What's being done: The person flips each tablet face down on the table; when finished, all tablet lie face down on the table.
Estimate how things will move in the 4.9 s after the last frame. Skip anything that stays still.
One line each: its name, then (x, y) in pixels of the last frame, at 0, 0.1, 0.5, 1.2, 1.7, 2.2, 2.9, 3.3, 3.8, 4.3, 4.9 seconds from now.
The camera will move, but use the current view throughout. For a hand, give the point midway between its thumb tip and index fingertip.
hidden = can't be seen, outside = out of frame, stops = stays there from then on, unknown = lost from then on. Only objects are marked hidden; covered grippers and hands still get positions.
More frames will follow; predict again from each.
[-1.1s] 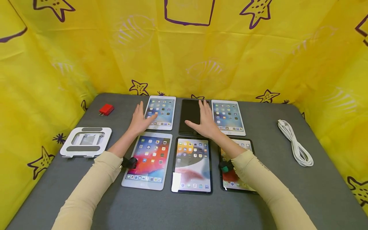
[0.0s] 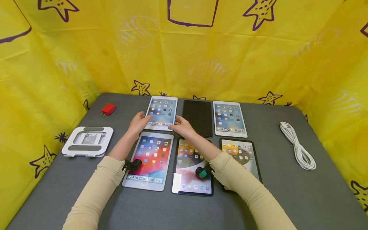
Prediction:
white and gold tablet: (160, 113) (161, 113) (160, 113) (160, 109) (160, 107) (163, 105) (167, 104) (167, 105) (167, 105) (167, 105) (172, 106)
left hand: (144, 113) (144, 113) (143, 112) (142, 108) (145, 103) (153, 99) (161, 99) (161, 100) (161, 101) (162, 111) (161, 114)
right hand: (170, 121) (169, 122) (169, 122) (169, 122) (167, 122) (164, 122) (168, 101) (164, 92) (162, 93) (163, 93) (172, 96)

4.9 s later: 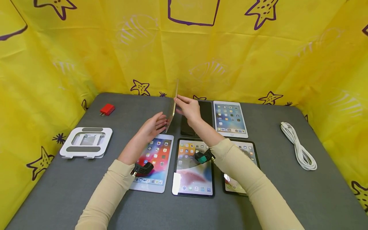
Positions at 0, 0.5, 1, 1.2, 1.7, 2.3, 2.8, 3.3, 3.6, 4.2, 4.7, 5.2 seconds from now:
white and gold tablet: (173, 107) (172, 108) (171, 109) (170, 110) (165, 111) (162, 113) stops
left hand: (161, 115) (158, 115) (156, 115) (156, 115) (149, 119) (147, 114) (146, 114) (146, 115) (147, 115) (154, 114) (175, 120) (180, 123)
right hand: (173, 96) (178, 101) (180, 106) (179, 107) (176, 112) (175, 115) (173, 117) (172, 118) (172, 119) (180, 116) (206, 116) (211, 125)

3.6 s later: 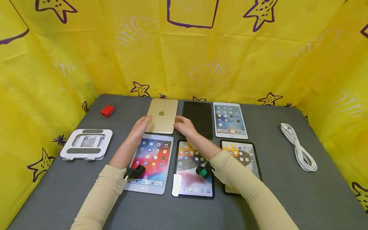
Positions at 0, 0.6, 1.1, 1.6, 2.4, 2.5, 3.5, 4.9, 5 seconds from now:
black and space gray tablet: (197, 119) (197, 119) (197, 119) (197, 119) (197, 119) (197, 119) (188, 112) (191, 109) (192, 109)
left hand: (147, 116) (154, 116) (175, 121) (179, 124) (178, 124) (178, 124) (177, 113) (190, 111) (190, 111)
right hand: (172, 120) (180, 118) (206, 117) (210, 126) (210, 128) (210, 128) (198, 126) (193, 101) (191, 101)

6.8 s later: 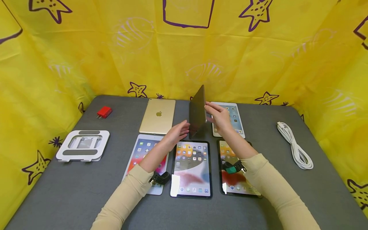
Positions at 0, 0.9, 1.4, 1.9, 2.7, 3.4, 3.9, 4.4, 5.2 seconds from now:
black and space gray tablet: (198, 111) (195, 115) (193, 117) stops
left hand: (186, 124) (183, 126) (182, 126) (182, 126) (182, 127) (187, 127) (210, 131) (214, 130) (212, 126)
right hand: (204, 104) (208, 115) (206, 120) (205, 122) (202, 124) (209, 124) (233, 124) (241, 129) (241, 129)

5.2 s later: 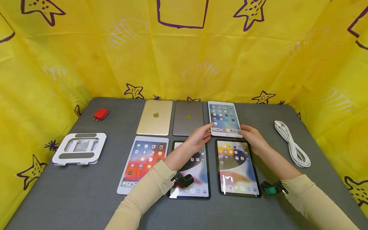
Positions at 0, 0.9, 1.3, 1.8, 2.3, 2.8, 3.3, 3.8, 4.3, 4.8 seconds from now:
white and gold tablet: (224, 119) (217, 113) (212, 110) (213, 110) (217, 109) (218, 109) (219, 109) (221, 109) (224, 110) (226, 113)
left hand: (210, 126) (208, 122) (209, 117) (216, 117) (220, 116) (221, 116) (219, 118) (214, 126) stops
right hand: (238, 129) (227, 128) (218, 127) (216, 127) (220, 115) (218, 97) (220, 98) (225, 99) (231, 101) (238, 106)

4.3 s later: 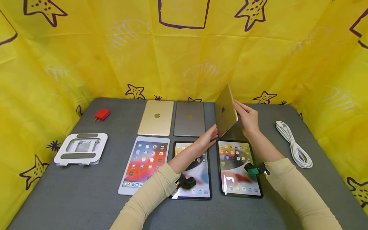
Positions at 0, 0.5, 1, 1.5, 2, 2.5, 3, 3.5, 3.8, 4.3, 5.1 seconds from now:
white and gold tablet: (225, 111) (227, 113) (227, 115) (226, 117) stops
left hand: (215, 128) (215, 128) (215, 128) (215, 128) (215, 129) (216, 130) (217, 131) (195, 139) (161, 149) (129, 154) (123, 149)
right hand: (233, 101) (240, 106) (241, 112) (242, 119) (240, 123) (241, 123) (240, 123) (224, 124) (202, 136) (170, 159) (166, 163)

